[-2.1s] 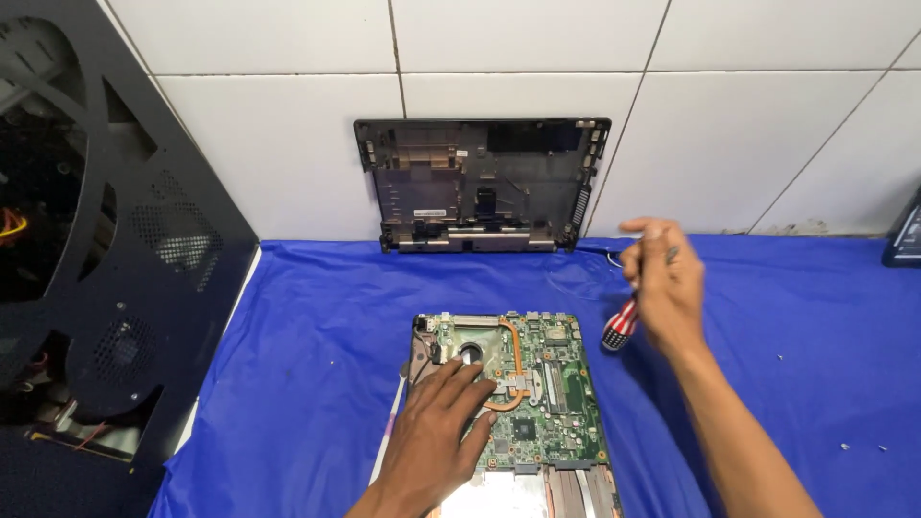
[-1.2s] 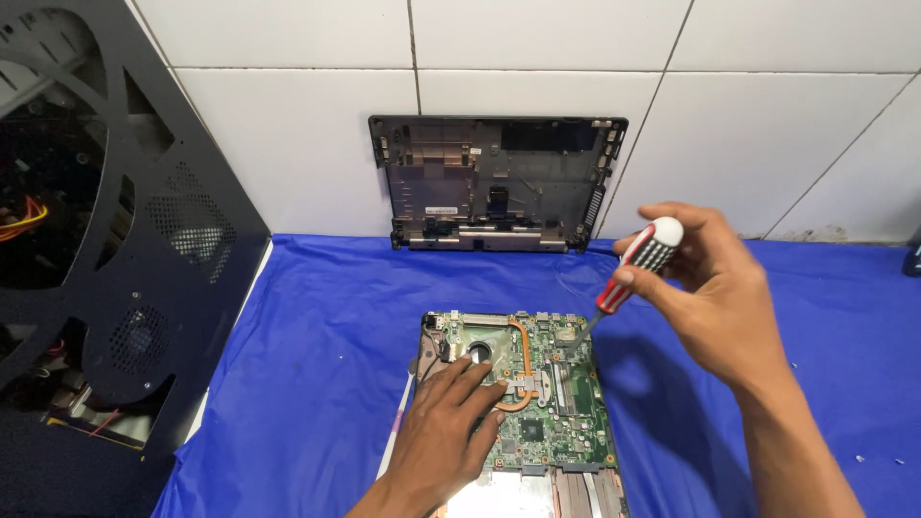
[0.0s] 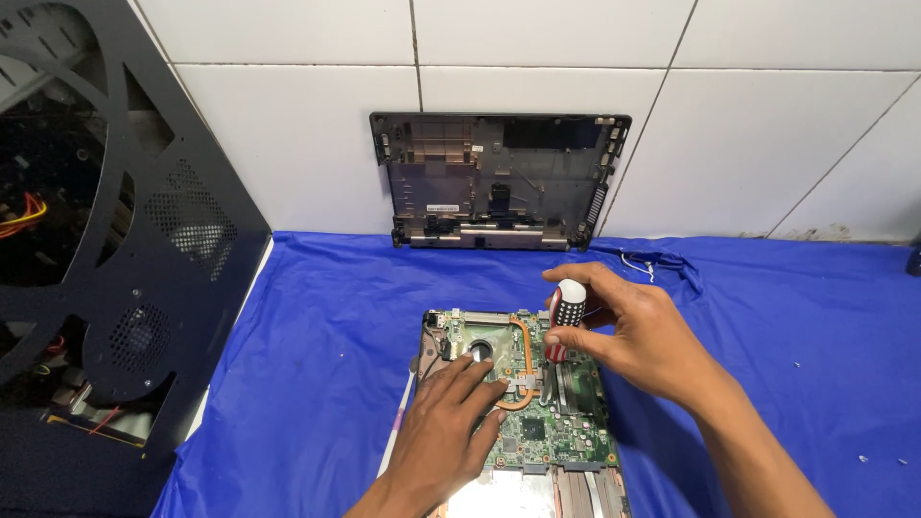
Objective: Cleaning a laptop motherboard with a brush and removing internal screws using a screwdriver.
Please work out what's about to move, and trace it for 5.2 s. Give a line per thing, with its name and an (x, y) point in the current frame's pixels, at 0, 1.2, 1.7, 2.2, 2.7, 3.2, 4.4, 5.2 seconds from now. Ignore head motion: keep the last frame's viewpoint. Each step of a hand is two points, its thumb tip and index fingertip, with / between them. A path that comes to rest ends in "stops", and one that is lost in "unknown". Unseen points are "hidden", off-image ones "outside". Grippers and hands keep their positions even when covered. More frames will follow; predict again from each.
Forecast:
red and white screwdriver: (558, 342) (554, 314) (531, 333) (527, 335) (525, 342) (525, 339) (524, 337) (634, 300)
right hand: (549, 341)/(545, 283) (551, 311)/(557, 248) (527, 332)/(529, 267) (522, 338)/(522, 275) (528, 336)/(514, 276) (555, 318)/(519, 277) (519, 333)/(512, 280) (651, 266)/(652, 199)

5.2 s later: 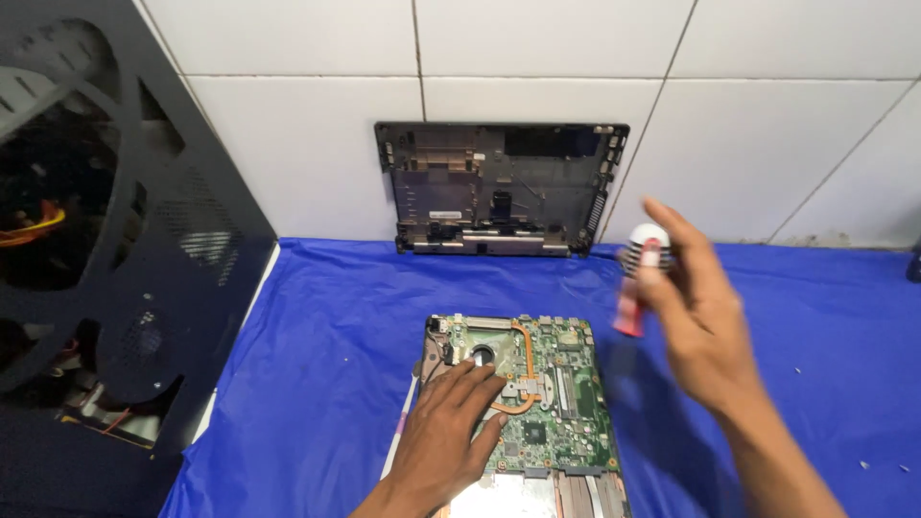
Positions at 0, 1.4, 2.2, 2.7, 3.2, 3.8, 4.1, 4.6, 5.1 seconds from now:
red and white screwdriver: (632, 305) (648, 382) (650, 376) (651, 373) (650, 371) (623, 369) (626, 370) (620, 377) (614, 384)
copper pipe heatsink: (530, 364) (449, 361) (376, 397) (378, 386) stops
white and pink toothbrush: (399, 424) (399, 424) (399, 424) (399, 424) (399, 424) (399, 424) (399, 424) (401, 418) (495, 378)
left hand: (502, 417)/(504, 378) (431, 418)/(427, 385) (338, 458)/(358, 411) unknown
right hand: (648, 272)/(649, 206) (634, 349)/(633, 323) (625, 357)/(627, 329) (627, 355)/(628, 325) (626, 362)/(626, 325) (614, 372)/(608, 332) (615, 372)/(610, 332) (611, 379)/(605, 340) (564, 422)/(556, 376)

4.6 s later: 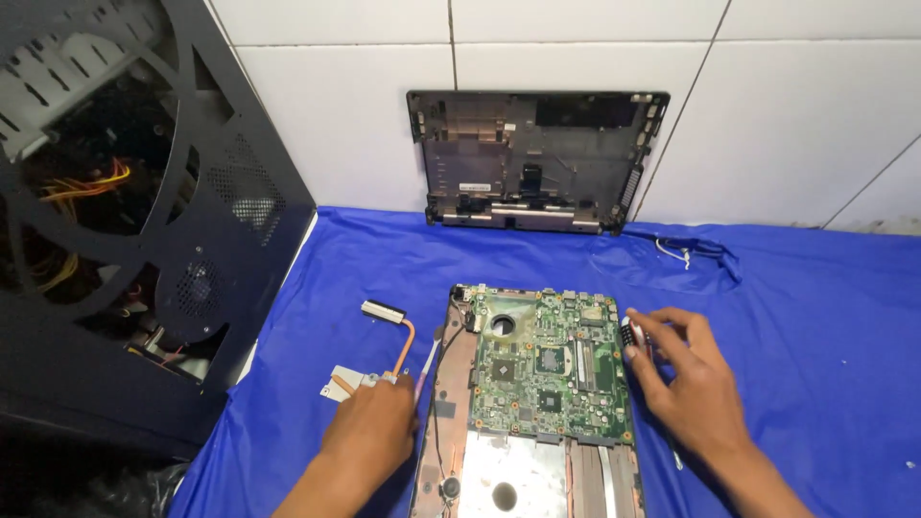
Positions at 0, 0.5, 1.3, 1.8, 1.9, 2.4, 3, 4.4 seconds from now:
white and pink toothbrush: (423, 378) (513, 343) (533, 380) (514, 395) (511, 399) (501, 400) (493, 421) (560, 402)
left hand: (403, 409)/(402, 404) (521, 387)/(511, 369) (454, 366)/(459, 355) (452, 367)/(461, 356) stops
right hand: (632, 354)/(629, 315) (578, 390)/(573, 345) (560, 396)/(549, 378) (536, 415)/(533, 406) (532, 419)/(531, 415) (525, 422)/(516, 415) (496, 438)/(530, 464) (590, 390)/(582, 392)

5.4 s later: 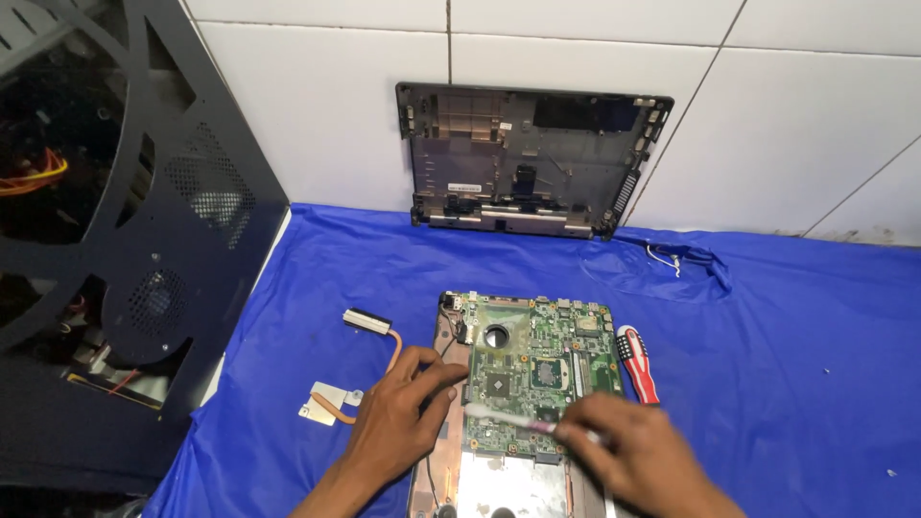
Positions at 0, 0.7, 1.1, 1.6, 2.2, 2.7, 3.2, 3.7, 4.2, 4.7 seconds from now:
white and pink toothbrush: (540, 426) (555, 415) (577, 432) (618, 435) (641, 446) (635, 439) (657, 407) (621, 411) (636, 397) (656, 394)
left hand: (449, 391)/(464, 371) (455, 399)/(466, 379) (467, 411)/(471, 382) stops
right hand: (562, 431)/(566, 429) (573, 428)/(579, 429) (602, 422)/(606, 427) (645, 436)/(657, 442) (659, 440)/(685, 451) (663, 432)/(673, 431) (677, 402)/(688, 408) (650, 396)/(654, 400) (652, 386)/(666, 391) (672, 386)/(685, 390)

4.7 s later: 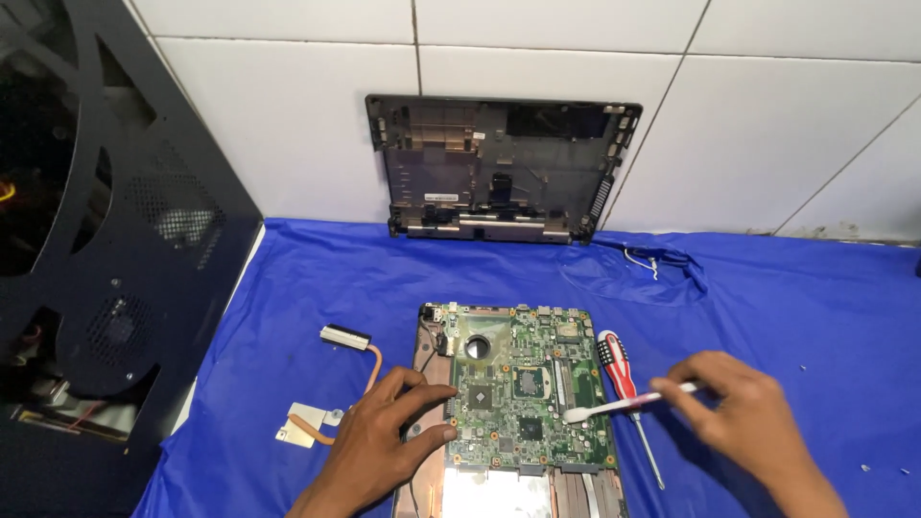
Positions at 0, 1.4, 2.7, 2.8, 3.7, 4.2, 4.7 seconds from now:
white and pink toothbrush: (638, 400) (588, 357) (537, 344) (562, 338) (517, 327) (519, 315) (469, 376)
right hand: (653, 391)/(666, 394) (608, 380)/(594, 365) (557, 388)/(545, 354) (578, 361)/(564, 343) (541, 349)/(521, 329) (542, 329)/(521, 312) (469, 430)/(468, 378)

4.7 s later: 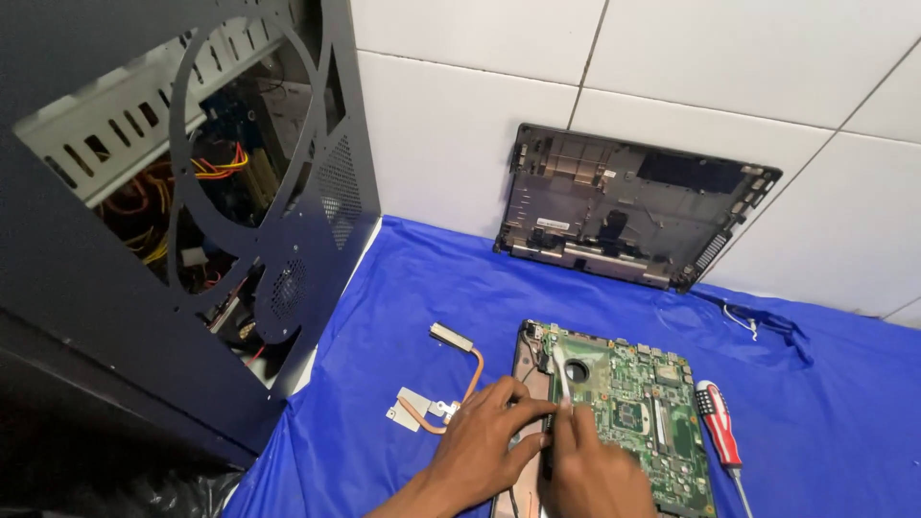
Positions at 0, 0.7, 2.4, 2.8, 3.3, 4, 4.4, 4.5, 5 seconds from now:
white and pink toothbrush: (566, 396) (569, 378) (561, 471) (609, 512) (690, 512) (638, 499) (645, 471) (618, 476) (590, 494)
right hand: (559, 447)/(566, 397) (567, 421)/(566, 388) outside/(563, 479) outside outside/(684, 517) outside/(649, 500) (688, 495)/(653, 471) (665, 499)/(631, 478) outside/(587, 501)

